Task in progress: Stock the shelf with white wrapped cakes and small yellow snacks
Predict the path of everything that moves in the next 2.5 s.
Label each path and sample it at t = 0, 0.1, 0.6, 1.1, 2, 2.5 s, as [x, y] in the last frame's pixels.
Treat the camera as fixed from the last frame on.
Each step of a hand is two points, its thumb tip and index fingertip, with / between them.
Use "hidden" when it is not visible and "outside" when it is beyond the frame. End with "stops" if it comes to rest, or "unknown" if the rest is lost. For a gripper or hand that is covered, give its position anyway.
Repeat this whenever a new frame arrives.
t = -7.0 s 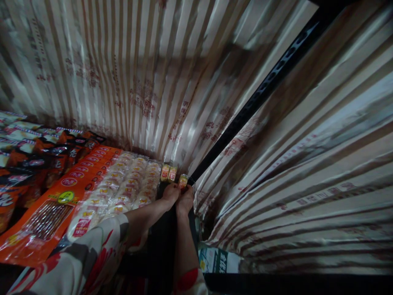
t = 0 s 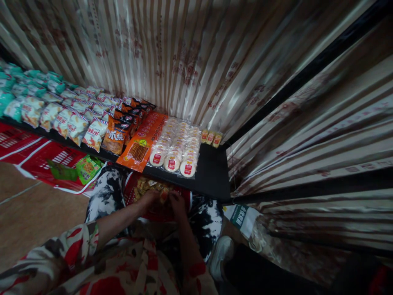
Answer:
small yellow snack packet: [164, 195] [165, 196] [173, 196] [183, 193] [200, 190] [209, 185]
left hand: [163, 198]/[164, 198] [164, 201]/[167, 200] [170, 206]/[174, 201] [180, 203]/[181, 197] unknown
right hand: [170, 194]/[168, 194] [171, 194]/[170, 194] [179, 196]/[178, 196] [189, 194]/[187, 193] [205, 192]/[204, 189] [214, 187]/[212, 184]

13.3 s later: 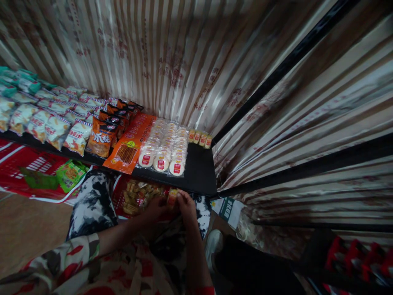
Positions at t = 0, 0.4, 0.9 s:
small yellow snack packet: [172, 198] [180, 194] [190, 188]
left hand: [172, 208]/[173, 204] [176, 203]/[177, 200] [186, 194]/[185, 193]
right hand: [178, 193]/[176, 191] [186, 192]/[183, 189] [194, 189]/[194, 187]

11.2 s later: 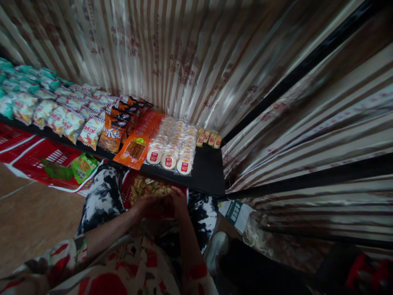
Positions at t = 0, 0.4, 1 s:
small yellow snack packet: [163, 193] [168, 192] [175, 195]
right hand: [170, 191]/[170, 187] [176, 190]/[175, 187] [182, 188]/[181, 189]

